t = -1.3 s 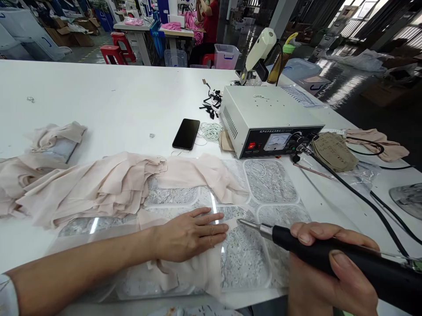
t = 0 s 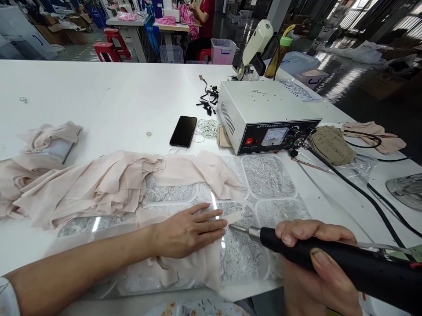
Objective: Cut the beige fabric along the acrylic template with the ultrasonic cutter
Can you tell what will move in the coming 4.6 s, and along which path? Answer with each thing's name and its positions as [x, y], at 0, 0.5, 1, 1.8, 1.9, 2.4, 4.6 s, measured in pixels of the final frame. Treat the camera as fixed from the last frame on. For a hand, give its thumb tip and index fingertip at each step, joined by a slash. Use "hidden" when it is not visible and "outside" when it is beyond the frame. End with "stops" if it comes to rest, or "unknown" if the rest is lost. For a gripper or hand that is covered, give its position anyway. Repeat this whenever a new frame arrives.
black handheld ultrasonic cutter: [333, 256] [351, 270] [374, 292] outside outside outside hidden
sheer beige fabric piece: [178, 261] [172, 261] [155, 235] [172, 228] [173, 227] [176, 227] [172, 229]
left hand: [210, 242]/[226, 233] [212, 249]/[224, 236] [198, 243]/[209, 236] [221, 259]/[234, 248] [224, 264]/[236, 250] [222, 262]/[235, 249] [224, 258]/[245, 254]
right hand: [316, 250]/[323, 239] [329, 259]/[339, 244] [337, 269]/[350, 259] outside outside outside unknown

